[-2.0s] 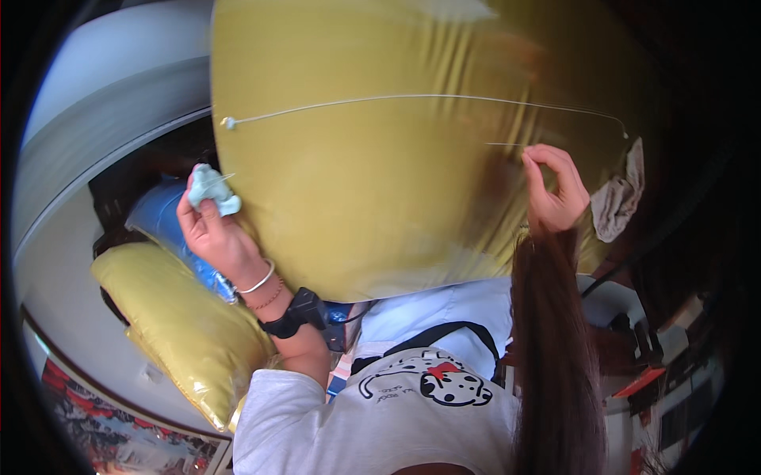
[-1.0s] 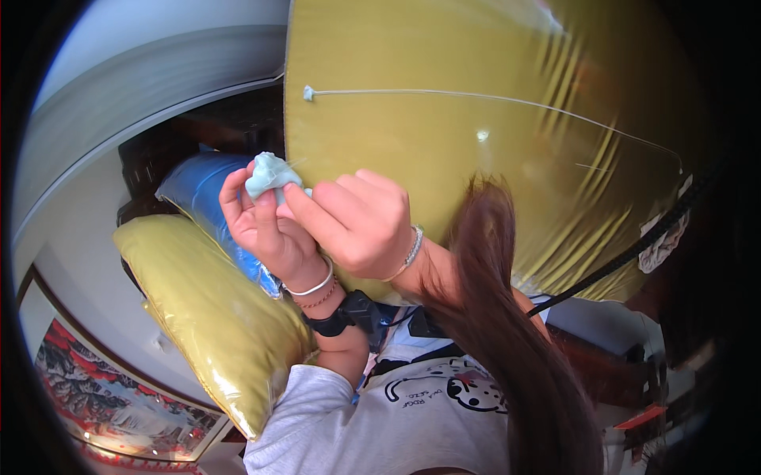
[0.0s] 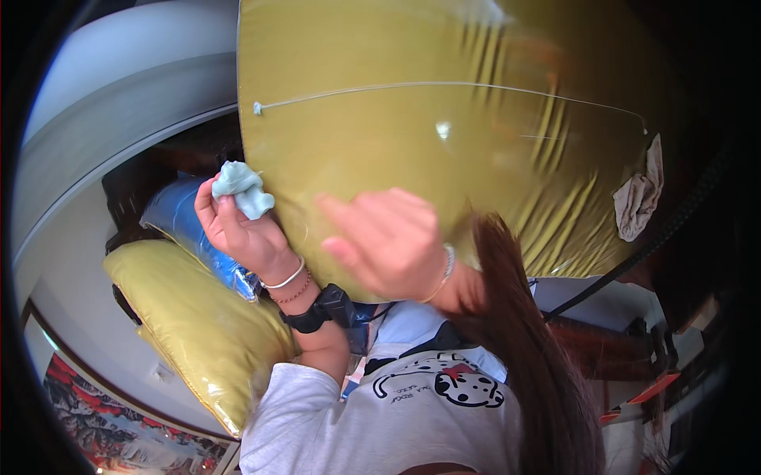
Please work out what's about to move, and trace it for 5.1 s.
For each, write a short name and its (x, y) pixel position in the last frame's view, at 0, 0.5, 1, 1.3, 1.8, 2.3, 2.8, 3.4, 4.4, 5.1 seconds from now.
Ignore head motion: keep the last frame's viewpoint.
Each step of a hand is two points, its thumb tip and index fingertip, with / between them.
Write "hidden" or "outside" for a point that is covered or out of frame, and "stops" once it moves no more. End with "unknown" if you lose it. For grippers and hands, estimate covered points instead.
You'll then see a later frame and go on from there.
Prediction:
light blue putty lump: (243, 189) (240, 176) (217, 171) (223, 171) (233, 172) (262, 165) (263, 171) (266, 182) (266, 172) (269, 169)
thin putty strand with blob ends: (464, 83) (464, 83) (464, 83) (474, 66) (525, 96) (534, 103) (333, 73) (426, 88) (527, 87) (541, 85)
left hand: (222, 192)/(210, 178) (216, 181)/(208, 161) (186, 193)/(195, 155) (184, 197)/(198, 157) (194, 196)/(204, 159) (228, 177)/(240, 145) (233, 180)/(246, 147) (235, 200)/(246, 161) (230, 189)/(243, 153) (230, 188)/(244, 151)
right hand: (331, 235)/(336, 195) (519, 141)/(526, 120) (633, 128)/(642, 125) (625, 108)/(629, 107) unknown

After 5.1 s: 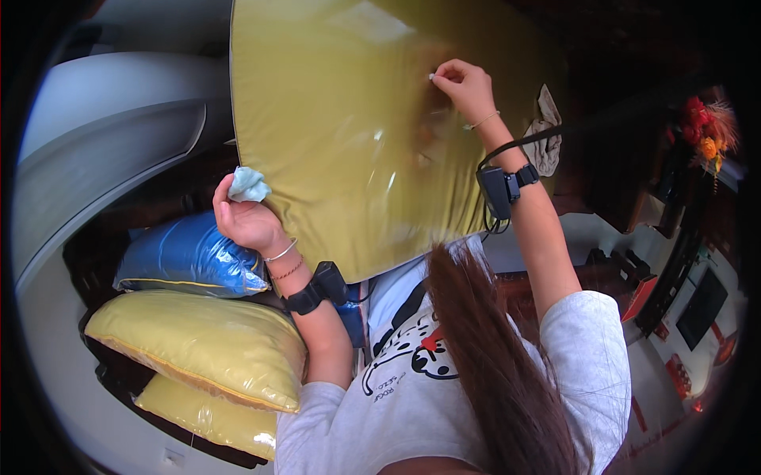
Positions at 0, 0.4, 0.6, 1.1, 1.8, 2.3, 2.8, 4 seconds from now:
light blue putty lump: (249, 184) (246, 191) (248, 190) (238, 183) (247, 180) (247, 177) (263, 181) (332, 134)
thin putty strand with blob ends: (432, 78) (469, 76) (359, 144) hidden hidden hidden hidden hidden
left hand: (217, 207)/(225, 174) (219, 212)/(227, 180) (220, 212)/(227, 181) (223, 199)/(227, 176) (231, 167)/(231, 165) (238, 177)/(222, 162) (273, 178)/(254, 175) (314, 154)/(305, 142)
right hand: (437, 74)/(439, 71) (472, 75)/(474, 71) (366, 143)/(369, 136) (249, 193)/(250, 191) (467, 181)/(464, 175) (517, 188)/(513, 181) (505, 183)/(501, 179) (486, 164)/(481, 163)

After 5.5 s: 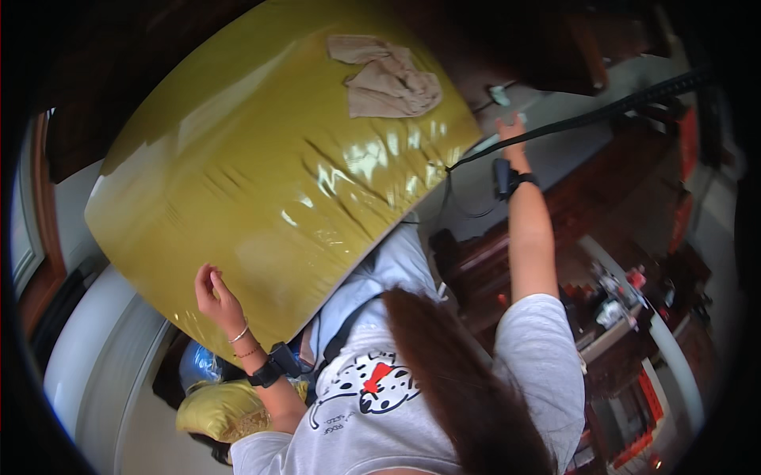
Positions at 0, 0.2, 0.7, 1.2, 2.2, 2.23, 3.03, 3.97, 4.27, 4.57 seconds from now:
light blue putty lump: (499, 95) (484, 92) (381, 37) (224, 212) (498, 153) (489, 158) (306, 227) (285, 413) (268, 436) (264, 433)
beige cloth: (386, 81) (386, 81) (386, 81) (386, 81) (386, 81) (386, 81) (386, 81) (363, 80) (298, 128) (197, 274)
left hand: (206, 279)/(200, 273) (189, 320)/(173, 330) (204, 323)/(187, 336) (207, 306)/(188, 319) (209, 287)/(186, 303) (210, 287)/(186, 303) (305, 220)/(296, 203) (271, 394)/(274, 363) (259, 428)/(243, 392) (260, 432)/(235, 400)
right hand: (483, 114)/(500, 106) (467, 93)/(481, 82) (372, 47)/(377, 39) (230, 208)/(230, 200) (492, 90)/(491, 133) (491, 89)/(493, 137) (301, 186)/(286, 187) (340, 95)/(343, 78) (279, 147)/(275, 136) (242, 295)/(218, 281)

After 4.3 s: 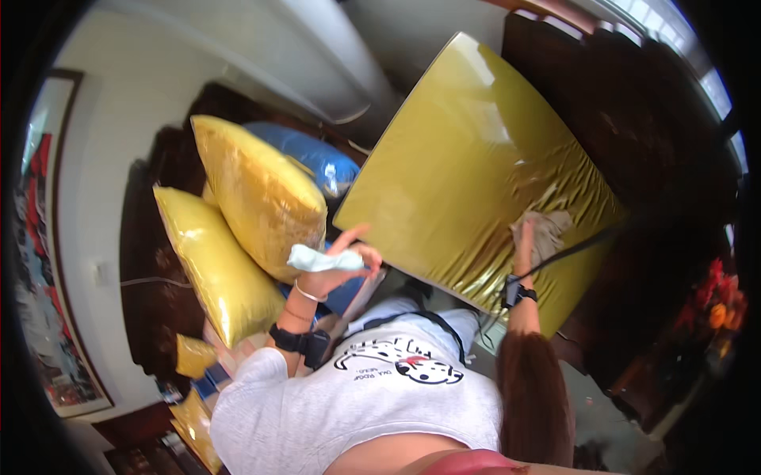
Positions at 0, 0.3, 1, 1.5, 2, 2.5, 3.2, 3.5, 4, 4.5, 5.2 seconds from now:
light blue putty lump: (325, 259) (338, 257) (351, 288) (340, 289) (329, 289) (359, 317) (395, 349) (372, 349) (386, 342) (281, 319) hidden
beige cloth: (541, 235) (470, 179) (555, 166) (573, 289) (464, 196) (552, 236) (499, 215) (406, 227) (551, 334) (554, 348) (517, 351)
left hand: (336, 248)/(366, 225) (335, 251)/(363, 218) (360, 284)/(357, 292) (372, 266)/(365, 293) (336, 265)/(327, 287) (380, 325)/(364, 338) (395, 350)/(397, 345) (371, 356)/(379, 336) (377, 349)/(391, 320) (271, 321)/(295, 311) (153, 427)/(126, 434)
right hand: (523, 221)/(525, 213) (436, 214)/(442, 188) (550, 165)/(563, 153) (562, 271)/(576, 267) (377, 169)/(372, 150) (585, 239)/(597, 234) (464, 223)/(484, 208) (395, 247)/(389, 235) (539, 340)/(549, 335) (564, 355)/(567, 354) (562, 334)/(567, 320)

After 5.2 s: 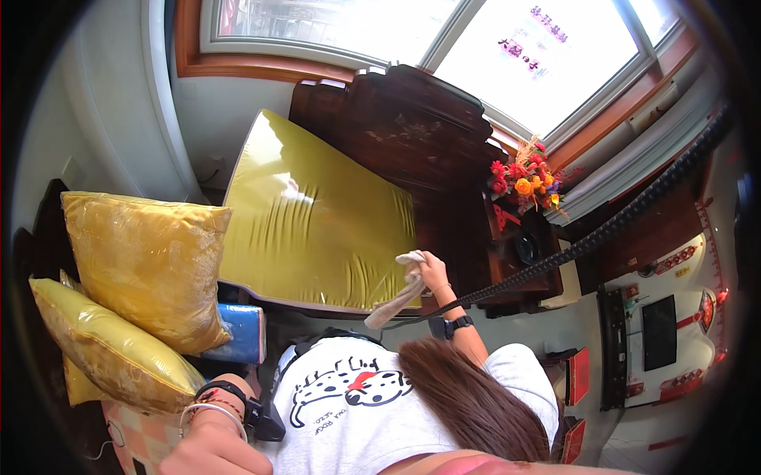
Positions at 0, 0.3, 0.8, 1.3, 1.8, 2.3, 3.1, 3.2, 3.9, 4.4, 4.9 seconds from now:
light blue putty lump: hidden hidden hidden (227, 397) (201, 434) (175, 398) (181, 350) (179, 358) (298, 301) (405, 284) (432, 293)
beige cloth: (402, 289) (358, 229) (240, 175) (270, 198) (279, 194) (310, 184) (453, 159) (465, 158) (561, 188) (566, 195) (569, 209)
yellow seat cushion with tan underside: (319, 220) (319, 220) (319, 220) (312, 201) (308, 209) (342, 194) (468, 205) (475, 204) (502, 222) (508, 231) (503, 235)
right hand: (418, 259)/(413, 250) (359, 206)/(354, 197) (231, 167)/(225, 160) (212, 208)/(218, 195) (218, 212)/(230, 205) (302, 174)/(303, 167) (469, 146)/(496, 140) (478, 147)/(504, 140) (575, 181)/(584, 174) (580, 188)/(589, 186) (583, 203)/(591, 201)

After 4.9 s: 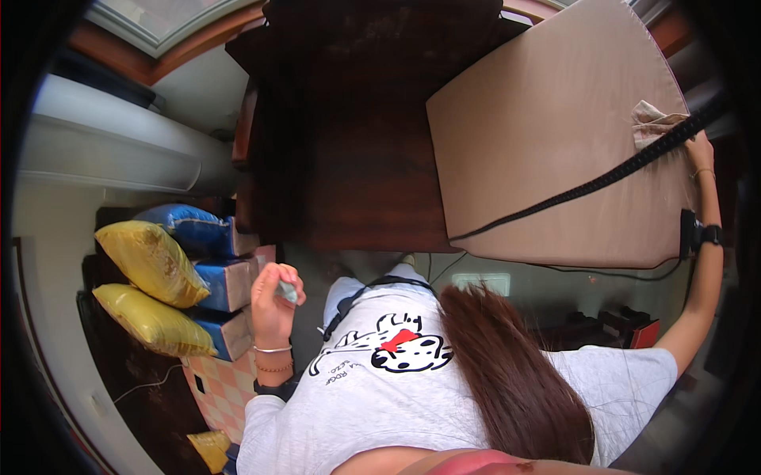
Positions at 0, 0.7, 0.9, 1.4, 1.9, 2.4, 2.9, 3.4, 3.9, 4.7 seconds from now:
light blue putty lump: (287, 291) (306, 277) (304, 268) (270, 264) (229, 267) (242, 256) (289, 245) (314, 230) (326, 235) (368, 205)
beige cloth: (658, 126) (660, 120) (652, 104) (609, 57) (547, 15) (523, 116) (478, 152) (543, 151) (527, 223) (450, 174)
yellow seat cushion with tan underside: (559, 148) (550, 146) (549, 146) (474, 132) (375, 121) (427, 152) (395, 161) (401, 168) stops
left hand: (272, 264)/(285, 278) (295, 256)/(304, 269) (296, 247)/(304, 262) (264, 239)/(272, 254) (223, 246)/(230, 256) (238, 232)/(244, 243) (284, 221)/(294, 234) (311, 202)/(319, 218) (323, 211)/(328, 221) (374, 208)/(352, 162)
right hand: (679, 122)/(691, 122) (679, 114)/(685, 102) (673, 97)/(675, 84) (643, 19)/outside outside (550, 118)/(554, 111) (490, 151)/(498, 146) (542, 156)/(551, 153) (534, 221)/(542, 208) (395, 187)/(376, 169)

